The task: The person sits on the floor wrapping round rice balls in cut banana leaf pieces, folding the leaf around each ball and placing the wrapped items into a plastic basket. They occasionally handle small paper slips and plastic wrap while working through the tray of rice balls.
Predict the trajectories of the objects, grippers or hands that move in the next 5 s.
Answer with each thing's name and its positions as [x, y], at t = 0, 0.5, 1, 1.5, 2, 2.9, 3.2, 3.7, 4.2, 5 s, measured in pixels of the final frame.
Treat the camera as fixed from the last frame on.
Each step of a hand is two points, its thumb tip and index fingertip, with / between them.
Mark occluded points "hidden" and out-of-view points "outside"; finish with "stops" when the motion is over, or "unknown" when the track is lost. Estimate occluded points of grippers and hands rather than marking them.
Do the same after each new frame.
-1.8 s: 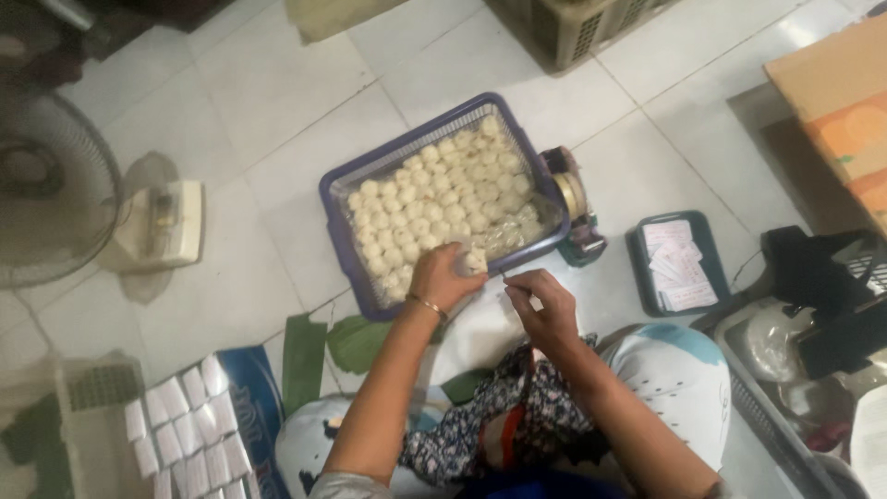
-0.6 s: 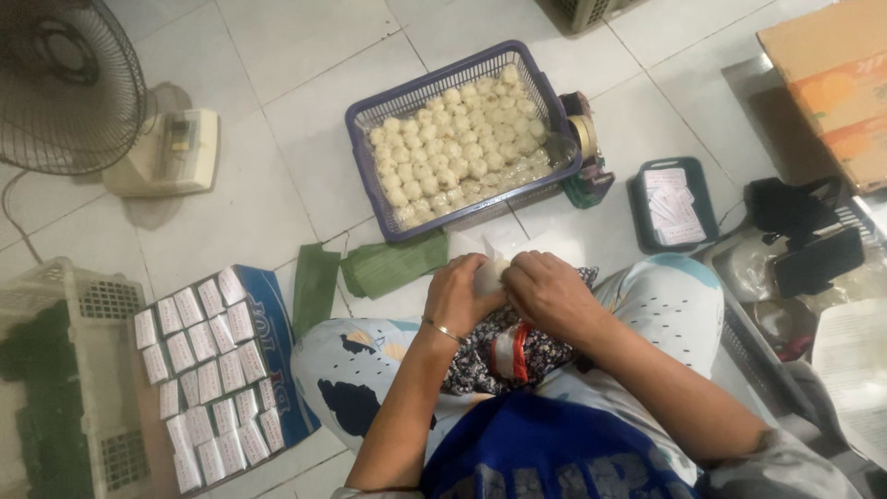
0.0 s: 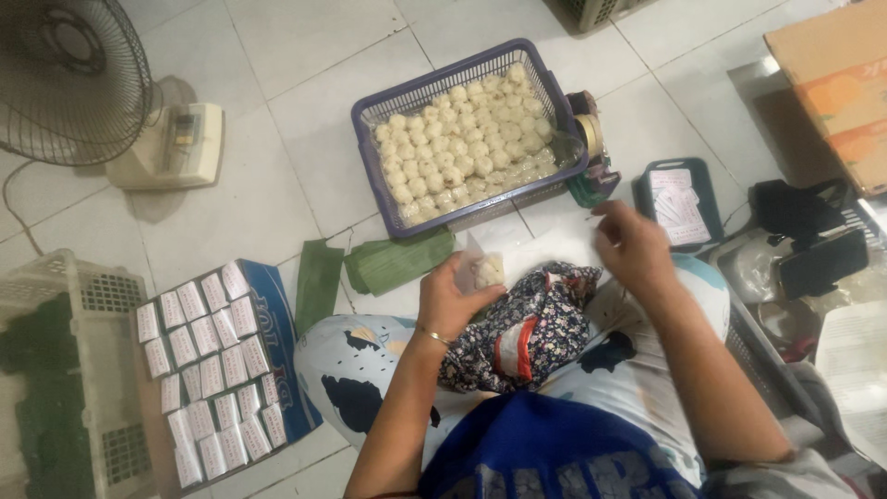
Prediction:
white rice ball: [486, 270] [494, 275] [483, 274] [455, 285] [430, 272] [485, 267] [499, 262] [473, 275] [451, 269] hidden
small clear plastic wrap sheet: [478, 263] [482, 269] [472, 278] [453, 269] [447, 255] [482, 265] [486, 265] [469, 278] hidden hidden
banana leaf piece: [402, 259] [402, 259] [402, 259] [402, 259] [402, 259] [402, 259] [398, 262] [424, 274] [446, 273] [455, 246]
left hand: [501, 290]/[483, 261] [499, 278]/[486, 270] [456, 278]/[460, 259] [434, 273]/[430, 234] [450, 270]/[419, 241] [464, 262]/[480, 262] [390, 282]/[349, 284] [397, 285]/[406, 267] [419, 269]/[454, 244] [456, 266]/[441, 229]
right hand: [601, 235]/[597, 220] [503, 292]/[499, 260] [494, 282]/[487, 265] [465, 291]/[467, 272] [471, 259]/[486, 232] [499, 268]/[493, 255] [504, 266]/[500, 255] [488, 274]/[480, 259] [464, 280]/[464, 267] [471, 275]/[479, 241]

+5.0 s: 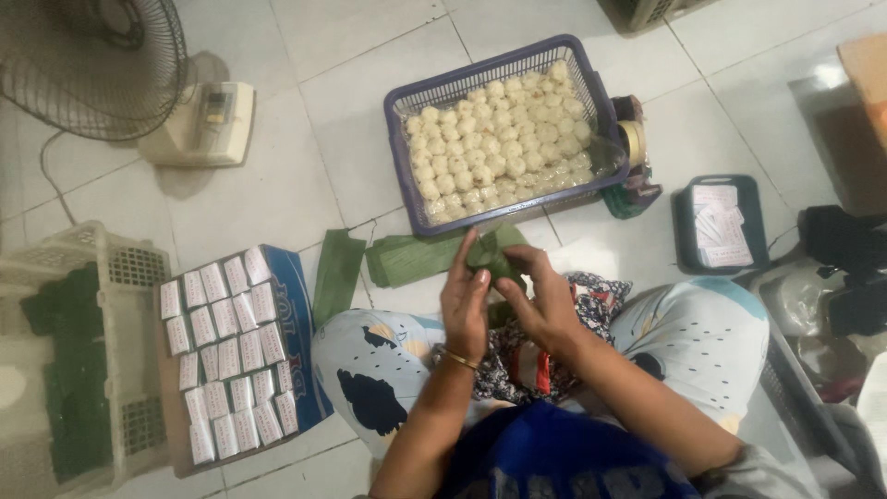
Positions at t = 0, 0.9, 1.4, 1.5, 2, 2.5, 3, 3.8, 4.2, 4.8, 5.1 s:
banana leaf piece: [492, 261] [497, 297] [484, 320] [484, 323] stops
black smartphone: [871, 303] [871, 303] [871, 303] [871, 303] [871, 303] outside outside outside stops
black cloth: [837, 238] [837, 238] [837, 238] [837, 238] [837, 238] [837, 238] [837, 238] outside outside stops
large white paper sheet: [874, 412] [874, 412] [874, 412] [874, 412] outside outside stops
left hand: [483, 272]/[471, 232] [474, 308]/[468, 300] [444, 320]/[454, 308] [444, 319]/[454, 306] [438, 312]/[449, 303] [444, 313]/[450, 300] [443, 313]/[449, 299] [445, 315]/[451, 301] stops
right hand: [499, 283]/[510, 248] [545, 255]/[540, 230] [549, 251]/[551, 241] [570, 263]/[574, 260] outside [848, 271]/outside [878, 288]/outside outside [836, 300]/[817, 279] [828, 307]/[823, 305] [836, 321]/[822, 308]

